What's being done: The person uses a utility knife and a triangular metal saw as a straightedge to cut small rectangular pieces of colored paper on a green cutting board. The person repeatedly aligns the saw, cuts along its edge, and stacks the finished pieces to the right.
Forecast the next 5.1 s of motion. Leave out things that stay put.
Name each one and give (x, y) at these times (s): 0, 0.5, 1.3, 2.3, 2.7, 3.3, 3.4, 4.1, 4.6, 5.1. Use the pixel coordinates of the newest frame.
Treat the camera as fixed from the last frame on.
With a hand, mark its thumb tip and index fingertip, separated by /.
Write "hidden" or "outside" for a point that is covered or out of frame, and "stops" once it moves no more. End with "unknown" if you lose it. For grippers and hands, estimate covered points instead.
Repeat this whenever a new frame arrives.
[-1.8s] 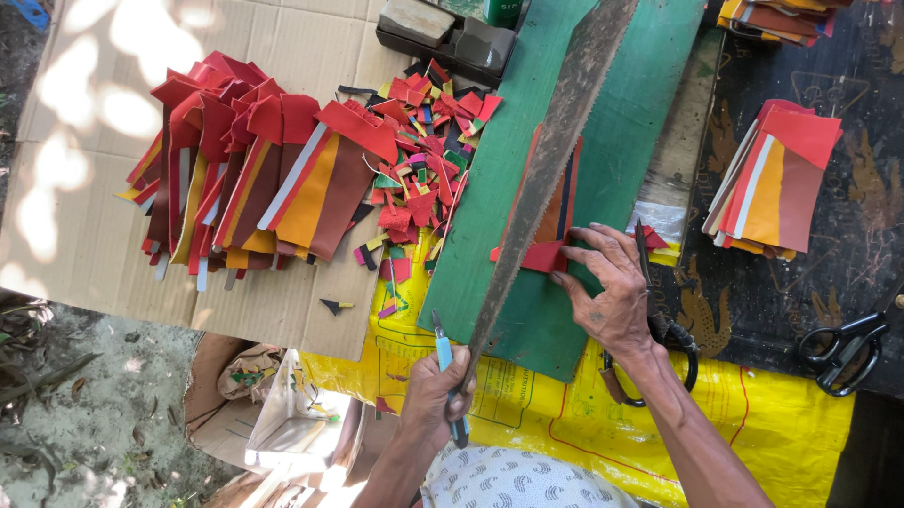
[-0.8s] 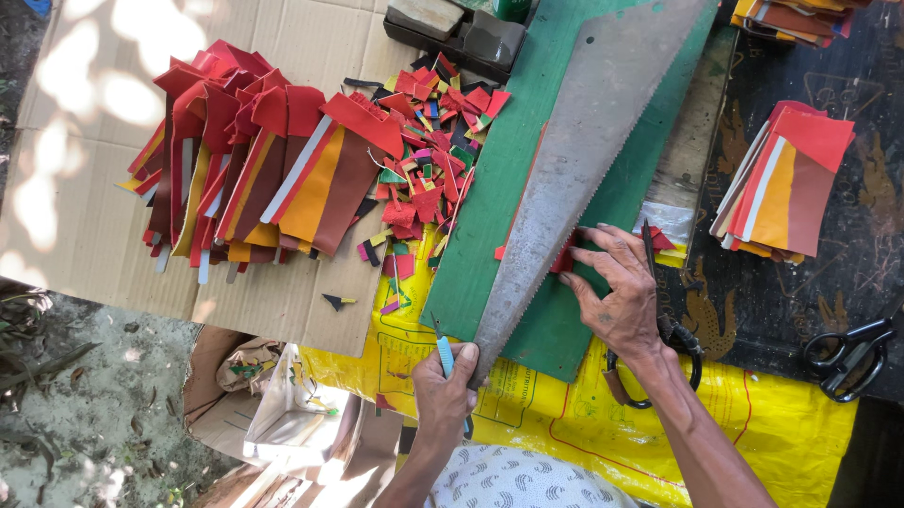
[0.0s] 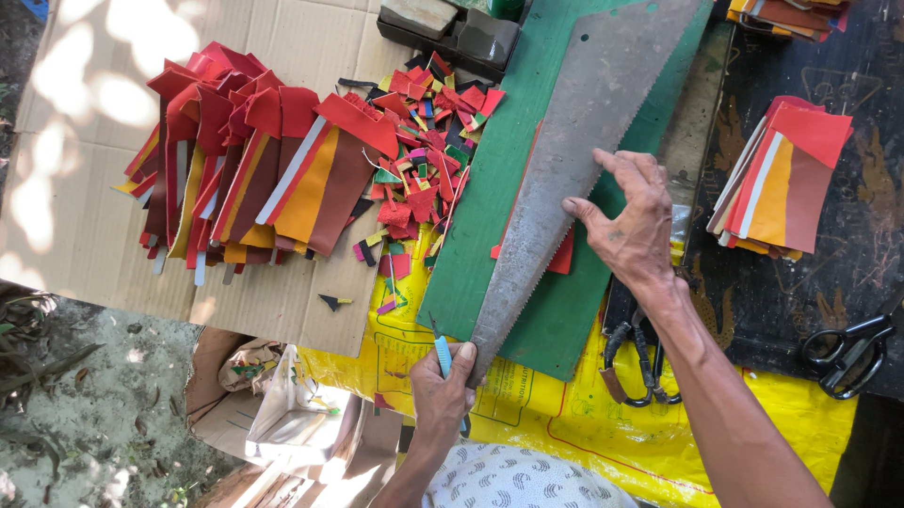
right hand: (565, 205)/(597, 153) (553, 212)/(571, 160) (558, 211)/(571, 159) (551, 280)/(572, 163) (551, 280)/(571, 163) (552, 282)/(572, 164) (552, 282)/(572, 164) (552, 282)/(574, 163) (555, 274)/(582, 164) (556, 278)/(582, 164)

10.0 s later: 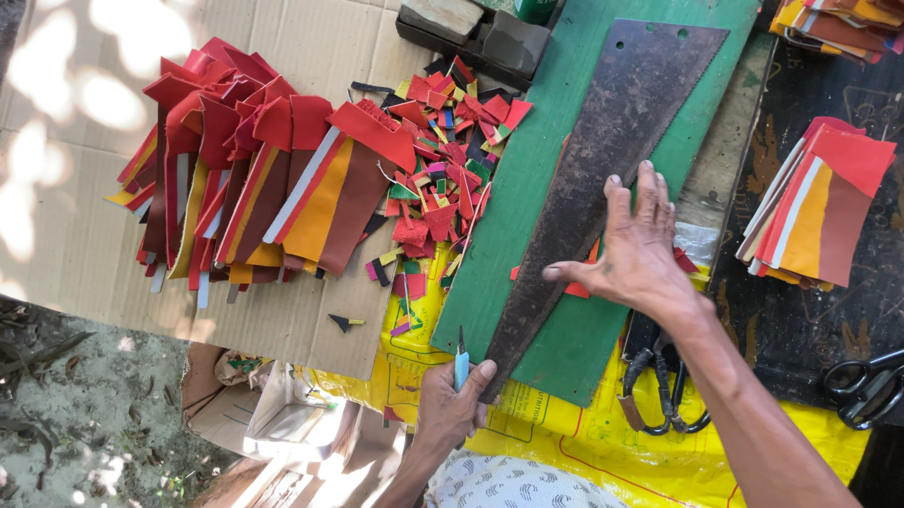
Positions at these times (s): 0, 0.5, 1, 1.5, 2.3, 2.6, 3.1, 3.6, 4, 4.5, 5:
light blue utility knife: (462, 368) (456, 373) (459, 373) (475, 320) (518, 298) (518, 299) (515, 304) (516, 288) (516, 300) (500, 300) (539, 182)
left hand: (490, 365)/(488, 391) (483, 369)/(483, 391) (487, 368)/(484, 391) (479, 338)/(469, 307) (519, 314)/(522, 302) (516, 318)/(515, 309) (511, 325)/(511, 312) (512, 313)/(512, 302) (515, 315)/(516, 305) (490, 316)/(490, 307) (538, 198)/(543, 188)
right hand: (551, 279)/(619, 175) (558, 309)/(605, 182) (546, 291)/(611, 184) (534, 286)/(613, 188) (534, 285)/(592, 182) unknown

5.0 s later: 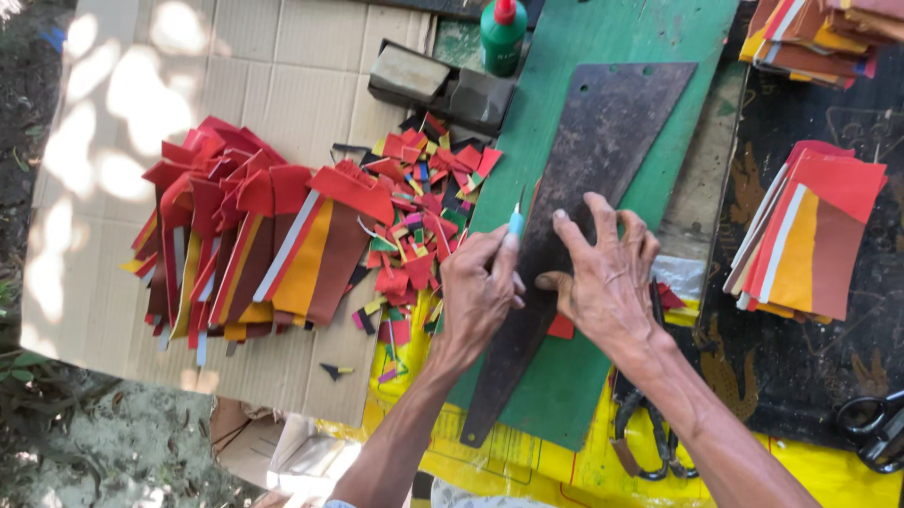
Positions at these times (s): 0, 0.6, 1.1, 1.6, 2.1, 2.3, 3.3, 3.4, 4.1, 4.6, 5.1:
light blue utility knife: (516, 223) (539, 207) (536, 212) (507, 311) (539, 203) (541, 201) (508, 288) (515, 250) (539, 200) (516, 264) (534, 199)
left hand: (514, 240)/(521, 227) (536, 218)/(536, 213) (533, 225)/(532, 231) (504, 328)/(504, 319) (536, 215)/(537, 208) (538, 213)/(537, 212) (501, 301)/(507, 291) (510, 265)/(513, 257) (533, 215)/(533, 221) (507, 291)/(510, 289) (546, 205)/(540, 193)
right hand: (551, 283)/(560, 216) (550, 289)/(558, 193) (558, 287)/(558, 193) (543, 284)/(559, 191) (551, 285)/(559, 192) (553, 284)/(560, 191) (540, 284)/(556, 191) (544, 285)/(557, 192) (555, 281)/(558, 186) (545, 284)/(557, 192) (545, 286)/(553, 192)

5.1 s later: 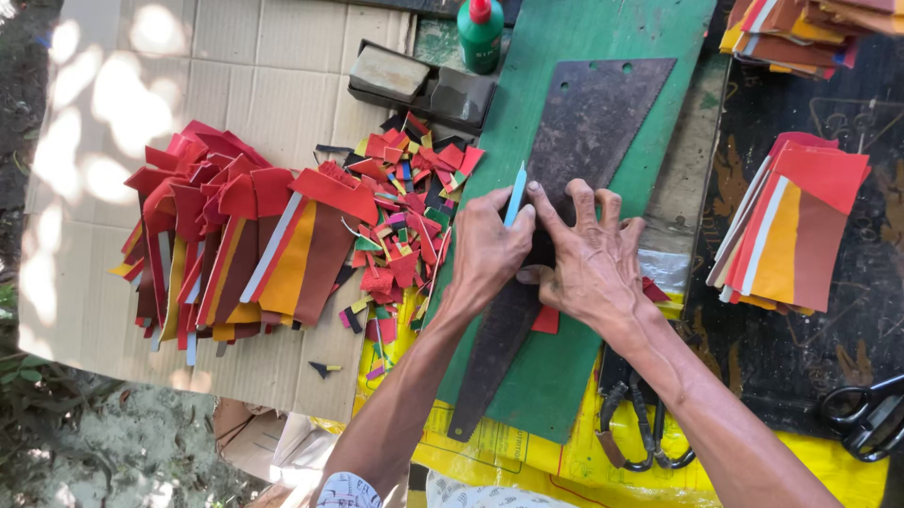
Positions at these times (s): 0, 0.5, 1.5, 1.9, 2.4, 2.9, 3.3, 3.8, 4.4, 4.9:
triangular metal saw blade: (557, 198) (560, 196) (563, 193) (563, 201) (563, 197) (565, 199) (562, 197) (554, 210) (553, 197) (507, 163)
light blue utility knife: (516, 196) (510, 187) (516, 207) (512, 230) (467, 244) (467, 198) (463, 239) (432, 390) (429, 394) (256, 359)
red, brown and orange piece with black stripe: (545, 320) (545, 320) (545, 320) (545, 320) (545, 320) (545, 320) (545, 320) (545, 320) (545, 320) (528, 252)
left hand: (527, 202)/(523, 190) (510, 201)/(511, 193) (512, 215)/(514, 211) (507, 236)/(510, 236) (478, 255)/(480, 250) (497, 197)/(500, 208) (486, 242)/(466, 237) (453, 407)/(438, 401) (449, 414)/(434, 408) (296, 349)/(291, 351)
right hand: (528, 283)/(534, 189) (529, 279)/(540, 189) (531, 276)/(540, 188) (534, 276)/(541, 188) (535, 274)/(544, 187) (535, 274)/(543, 186) (529, 273)/(551, 191) (565, 319)/(579, 281) (564, 316)/(568, 292) (490, 327)/(487, 296)

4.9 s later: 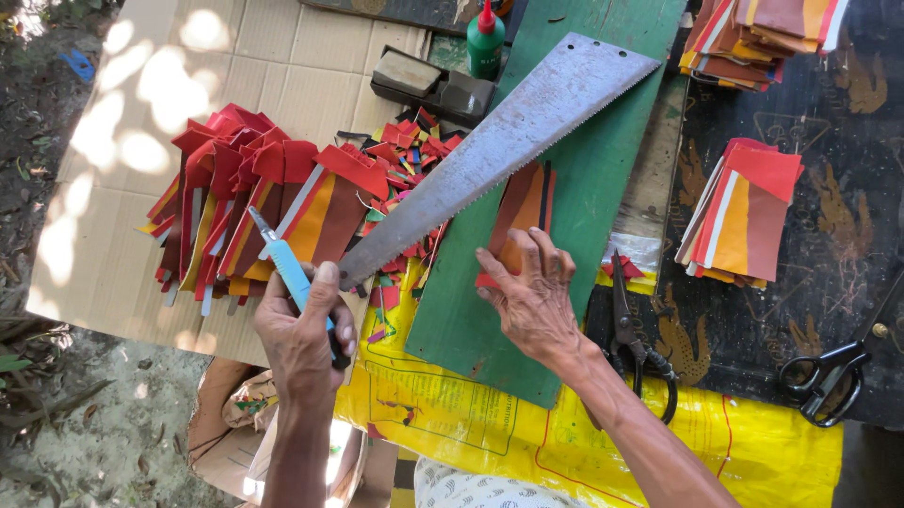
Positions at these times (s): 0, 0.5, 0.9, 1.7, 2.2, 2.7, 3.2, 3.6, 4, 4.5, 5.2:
triangular metal saw blade: (508, 138) (513, 142) (522, 160) (532, 168) (543, 158) stops
light blue utility knife: (292, 275) (297, 275) (374, 300) (403, 310) (337, 275) (296, 218) (310, 191) (327, 206) (473, 236) (411, 226) (362, 258)
red, brown and orange piece with black stripe: (523, 219) (529, 244) (640, 256) (755, 219) (762, 215) stops
red, yellow and brown piece with white stripe: (326, 214) (326, 214) (326, 214) (326, 214) (326, 214) (326, 214) (335, 203) (397, 206) (537, 260) (573, 265) (563, 265)
red and brown piece with yellow, black and cream stripes: hidden hidden hidden hidden hidden hidden hidden hidden (395, 231) (439, 255) (426, 255)
left hand: (329, 269)/(320, 276) (335, 270)/(322, 274) (399, 314)/(395, 305) (422, 325)/(420, 324) (353, 278)/(337, 275) (300, 237)/(282, 210) (316, 221)/(286, 203) (373, 227)/(357, 231) (501, 247)/(495, 238) (441, 256)/(401, 229) (395, 255)/(366, 244)
right hand: (488, 292)/(487, 260) (527, 226)/(551, 173) (682, 240)/(702, 217) (755, 275)/(770, 260) (725, 310)/(743, 292) (723, 278)/(734, 235) (769, 289)/(788, 257) (726, 309)/(740, 283) (559, 308)/(569, 268) (593, 320)/(611, 280) (553, 344)/(574, 290)

